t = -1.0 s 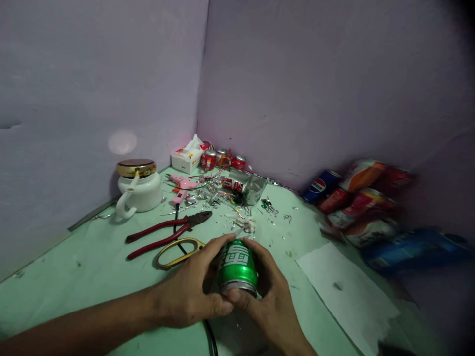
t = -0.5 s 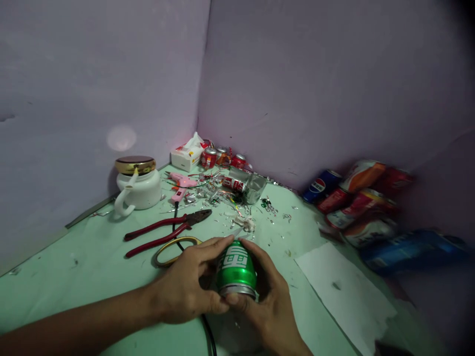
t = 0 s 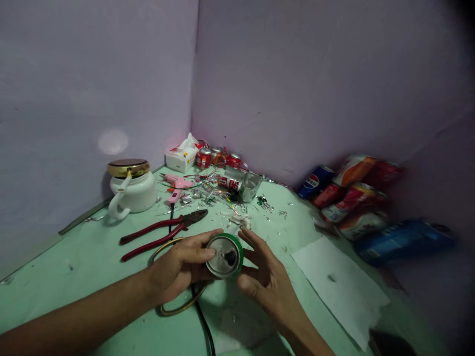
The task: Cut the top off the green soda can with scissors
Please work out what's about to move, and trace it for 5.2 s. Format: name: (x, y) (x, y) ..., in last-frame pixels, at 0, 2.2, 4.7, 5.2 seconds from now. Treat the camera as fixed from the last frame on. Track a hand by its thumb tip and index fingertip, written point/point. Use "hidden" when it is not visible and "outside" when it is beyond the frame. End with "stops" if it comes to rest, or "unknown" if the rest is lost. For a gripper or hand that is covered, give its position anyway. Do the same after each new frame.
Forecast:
green soda can: (229, 255) (252, 255) (280, 267) (277, 264)
gold-handled scissors: (182, 277) (182, 277) hidden (208, 263)
round silver can lid: (223, 257) (281, 232) stops
left hand: (219, 254)/(232, 236) (209, 251)/(209, 237) unknown
right hand: (238, 279)/(236, 232) (232, 269)/(249, 232) (271, 284)/(275, 242) (270, 277)/(274, 239)

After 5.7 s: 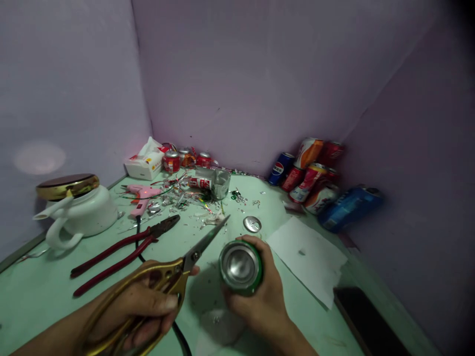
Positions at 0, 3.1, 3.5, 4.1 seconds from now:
green soda can: (241, 267) (246, 255) (250, 251) (249, 253)
left hand: (178, 295)/(171, 320) (177, 278)/(197, 263) (170, 278)/(189, 256) (168, 281)/(190, 259)
right hand: (234, 278)/(242, 239) (237, 267)/(246, 233) (240, 260)/(250, 231) (239, 265)/(247, 232)

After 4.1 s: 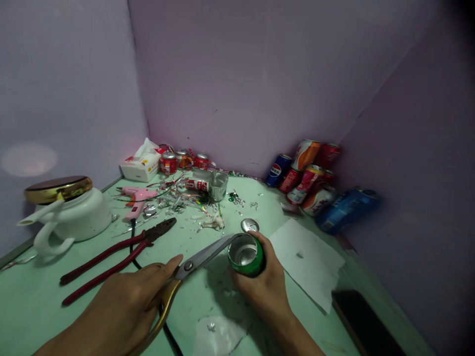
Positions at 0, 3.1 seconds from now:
gold-handled scissors: (178, 276) (167, 262)
left hand: (162, 287)/(186, 263) (167, 273)/(177, 261)

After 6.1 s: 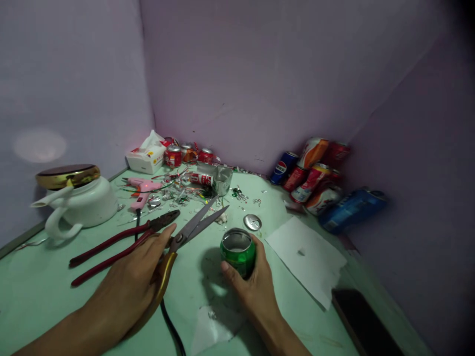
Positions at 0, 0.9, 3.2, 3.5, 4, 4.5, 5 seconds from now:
green soda can: (238, 253) (238, 252) (239, 263) (246, 248) (244, 251) (243, 251) (244, 247)
gold-handled scissors: hidden (174, 254) (166, 248) (174, 258) (178, 264) (177, 272) (172, 252)
right hand: (222, 260)/(240, 235) (221, 265)/(239, 232) (226, 299)/(232, 242) (231, 265)/(245, 230) (233, 270)/(241, 233) (230, 270)/(241, 232) (236, 267)/(243, 230)

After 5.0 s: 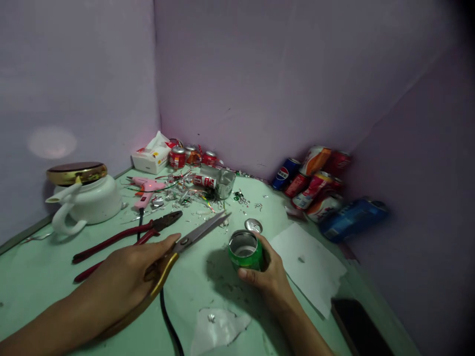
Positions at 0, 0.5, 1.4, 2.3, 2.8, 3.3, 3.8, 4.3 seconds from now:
green soda can: (246, 251) (245, 254) (247, 252) (247, 257) (248, 252) (244, 256) (235, 264) (249, 251)
gold-handled scissors: (174, 252) hidden hidden (183, 276) (176, 255) (182, 268) (180, 261) (181, 264)
right hand: (237, 270)/(245, 234) (232, 274)/(240, 236) (235, 269)/(244, 231) (231, 267)/(245, 239) (234, 262)/(246, 235) (231, 270)/(239, 238) (215, 288)/(229, 244) (237, 261)/(249, 235)

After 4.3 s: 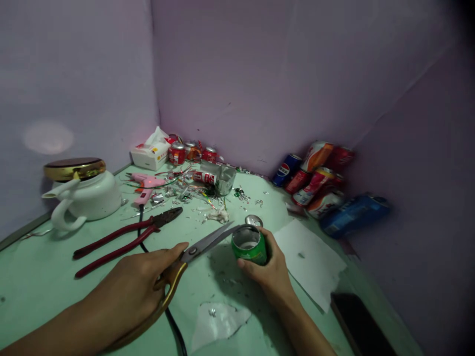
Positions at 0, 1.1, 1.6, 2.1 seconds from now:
green soda can: (249, 246) (235, 262) (249, 247) (251, 251)
gold-handled scissors: (182, 260) (179, 261) (181, 261) (182, 271)
left hand: (174, 273)/(190, 247) (184, 288)/(182, 284) (175, 273)/(193, 248) (184, 292)/(181, 293)
right hand: (237, 256)/(249, 231) (224, 274)/(240, 241) (235, 257)/(250, 231) (234, 261)/(249, 236)

